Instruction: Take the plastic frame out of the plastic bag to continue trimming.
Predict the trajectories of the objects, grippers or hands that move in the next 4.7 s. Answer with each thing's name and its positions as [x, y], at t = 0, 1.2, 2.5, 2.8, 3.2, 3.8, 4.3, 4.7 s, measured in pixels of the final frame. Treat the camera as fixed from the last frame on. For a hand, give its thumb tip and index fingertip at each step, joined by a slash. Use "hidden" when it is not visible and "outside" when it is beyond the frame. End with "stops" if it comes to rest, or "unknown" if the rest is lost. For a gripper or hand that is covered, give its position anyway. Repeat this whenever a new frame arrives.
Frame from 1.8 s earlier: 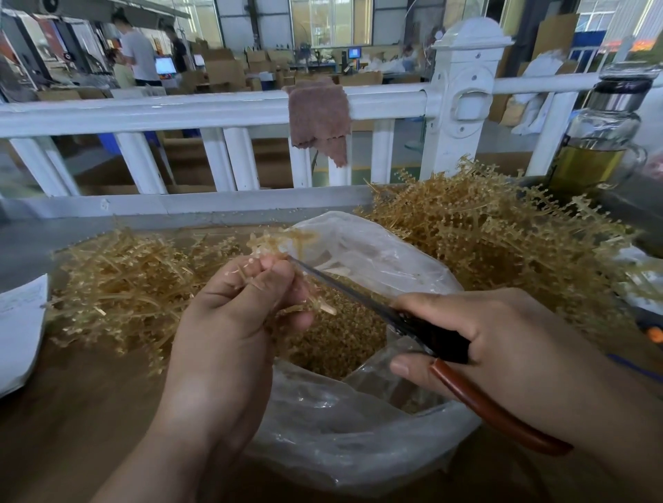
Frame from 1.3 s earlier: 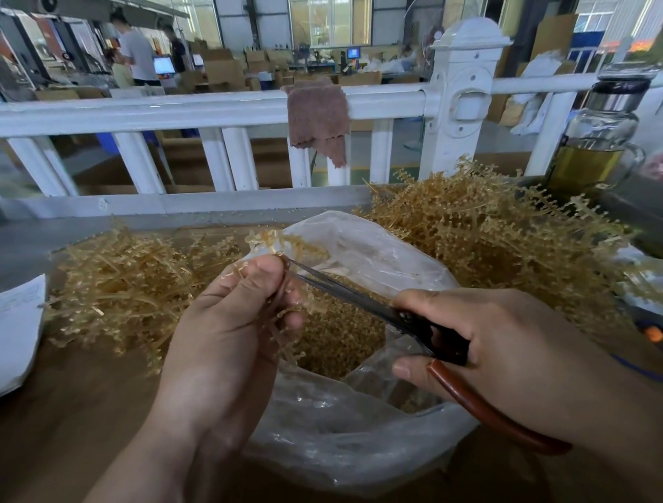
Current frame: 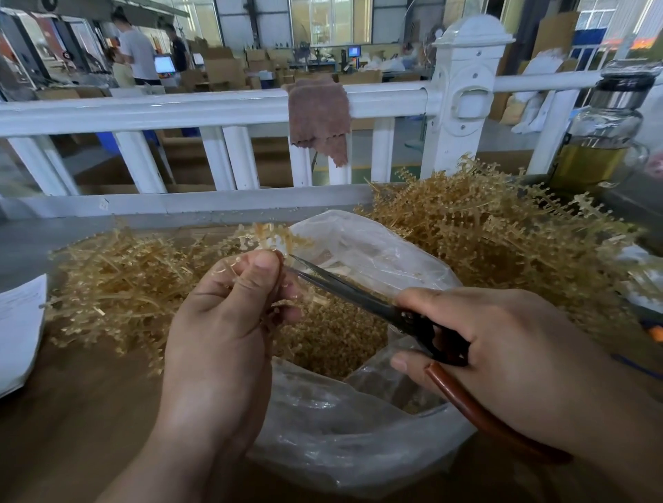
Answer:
branched amber plastic frame: [278, 270] [288, 275] [285, 275] [284, 274] [286, 274] [292, 277] [294, 278] [288, 276]
left hand: [268, 253]/[286, 271] [279, 258]/[284, 282] [271, 263]/[280, 277] [271, 262]/[279, 273] [272, 259]/[279, 267] [279, 264]/[294, 276] [279, 265]/[298, 279] [275, 263]/[286, 275]
right hand: [393, 362]/[377, 305] [399, 364]/[377, 307] [397, 368]/[371, 301] [395, 354]/[378, 315] [397, 352]/[382, 323] [406, 357]/[387, 324] [401, 361]/[384, 328] [393, 368]/[389, 325]

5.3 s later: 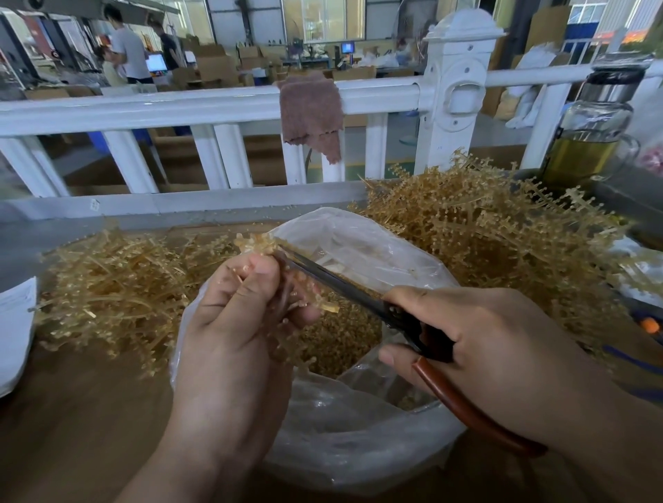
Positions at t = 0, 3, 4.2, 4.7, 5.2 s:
scissors with red-brown handles: [412, 329] [446, 287] [441, 320] [438, 316] [425, 329]
branched amber plastic frame: [286, 290] [352, 324] [307, 303] [308, 306] [315, 322]
left hand: [281, 259]/[288, 273] [349, 288]/[345, 292] [266, 244]/[293, 253] [270, 262]/[292, 272] [292, 270]/[309, 290]
right hand: [385, 350]/[374, 313] [367, 315]/[363, 253] [411, 345]/[389, 305] [415, 336]/[394, 313] [410, 346]/[395, 330]

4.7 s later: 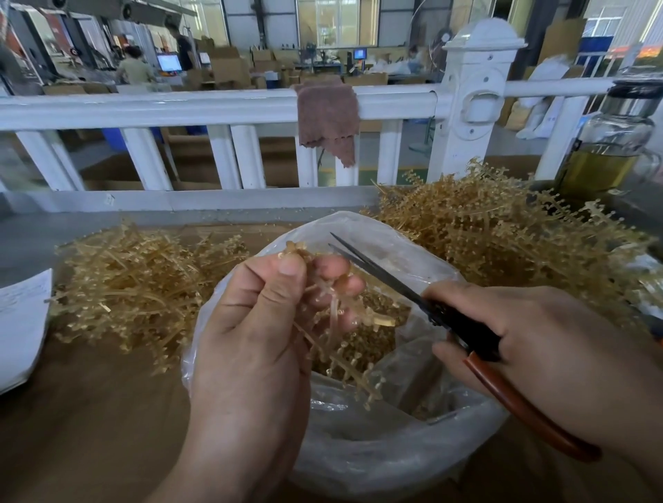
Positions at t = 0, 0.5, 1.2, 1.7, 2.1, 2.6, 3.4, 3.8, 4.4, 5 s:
scissors with red-brown handles: [460, 326] [446, 338] [436, 340] [431, 342] [417, 347] [417, 347] [416, 350] [419, 350] [459, 294] [475, 286]
branched amber plastic frame: [331, 309] [338, 325] [338, 328] [333, 321] [336, 322] [336, 323] [336, 324] [336, 327] [340, 307] [397, 302]
left hand: [294, 263]/[317, 274] [316, 273]/[333, 294] [321, 270]/[329, 293] [304, 276]/[322, 293] [303, 272]/[322, 287] [303, 269]/[323, 281] [313, 275]/[324, 294] [310, 272]/[323, 287] [317, 273]/[326, 294] [437, 344]/[392, 313]
right hand: [437, 345]/[414, 320] [431, 355]/[413, 337] [416, 356]/[398, 334] [414, 356]/[389, 331] [397, 361]/[381, 342] [394, 372]/[384, 338] [394, 361]/[382, 344] [402, 360]/[389, 352] [420, 303]/[404, 272] [421, 310]/[427, 254]

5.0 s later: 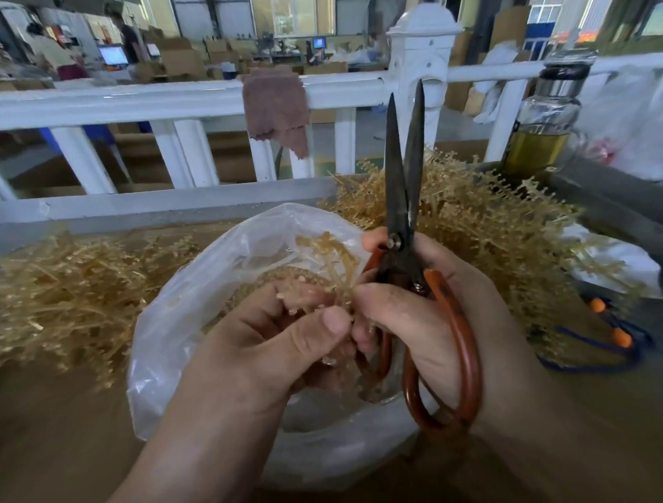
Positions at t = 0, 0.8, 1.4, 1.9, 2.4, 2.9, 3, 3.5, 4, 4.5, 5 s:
scissors with red-brown handles: [406, 268] [414, 258] [386, 302] [385, 317] stops
branched amber plastic frame: [334, 290] [332, 280] [206, 227] [194, 222] [212, 224] [218, 227] [218, 227] [221, 228] stops
left hand: [363, 329]/[337, 302] [328, 296]/[316, 309] [203, 245]/[209, 260] [196, 240]/[202, 262] [213, 244]/[226, 261] [213, 246]/[231, 268] [212, 247]/[229, 267] [213, 249]/[237, 267] stops
right hand: [356, 296]/[361, 240] [359, 272]/[370, 233] [348, 341]/[332, 283] [349, 367]/[336, 307] [348, 365]/[340, 317] [351, 360]/[345, 317] [353, 356]/[349, 317] [354, 354]/[345, 308] [356, 356]/[349, 315] [358, 355]/[348, 316] [356, 350]/[354, 322]

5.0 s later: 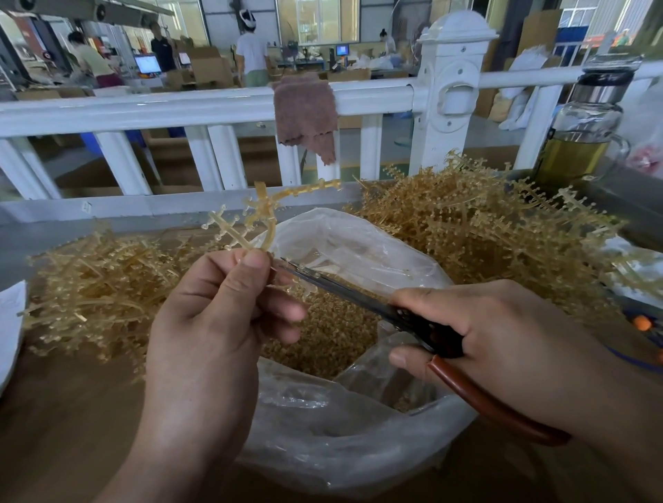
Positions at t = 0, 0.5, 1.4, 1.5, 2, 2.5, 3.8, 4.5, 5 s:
branched amber plastic frame: [265, 232] [264, 234] [266, 234] [266, 234] [276, 236] [276, 234] [281, 233] [280, 236] [274, 248]
left hand: [254, 254]/[277, 274] [258, 255]/[279, 277] [257, 255]/[278, 279] [259, 252]/[278, 277] [265, 257]/[279, 278] [268, 257]/[279, 276] [270, 259]/[284, 276] [273, 261]/[286, 284] [273, 261]/[264, 273]
right hand: [390, 357]/[386, 329] [392, 357]/[375, 320] [394, 353]/[374, 318] [389, 354]/[373, 316] [389, 356]/[381, 322] [391, 354]/[377, 322] [385, 355]/[380, 321] [383, 356]/[375, 323] [381, 348]/[380, 317]

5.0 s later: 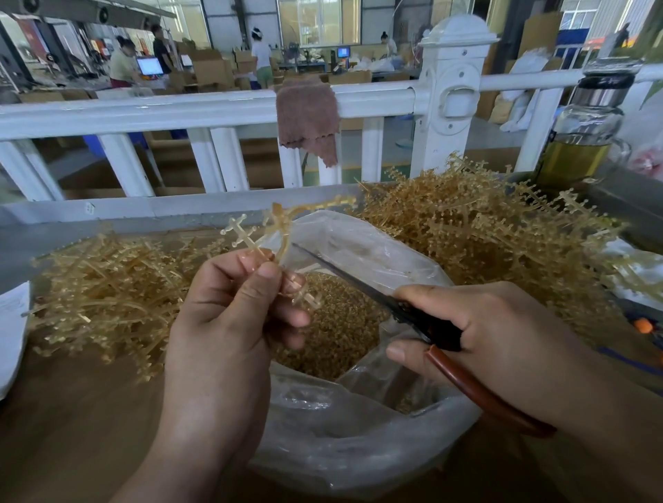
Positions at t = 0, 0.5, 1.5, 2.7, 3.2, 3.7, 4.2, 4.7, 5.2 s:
scissors with red-brown handles: [423, 322] [415, 324] [414, 329] [406, 334] [404, 333] [402, 332] [406, 332] stops
branched amber plastic frame: [280, 249] [299, 263] [290, 257] [295, 265] stops
left hand: [279, 262]/[270, 273] [284, 269]/[285, 284] [289, 272]/[288, 278] [286, 271]/[287, 281] [285, 270]/[284, 283] [292, 277]/[291, 282] [297, 276]/[293, 289] [271, 264]/[293, 280] [277, 260]/[294, 281]
right hand: [387, 348]/[385, 318] [384, 354]/[374, 311] [392, 357]/[379, 318] [383, 353]/[368, 306] [379, 361]/[370, 302] [373, 354]/[364, 311] [374, 358]/[366, 318] [383, 354]/[376, 329] [381, 361]/[382, 325]

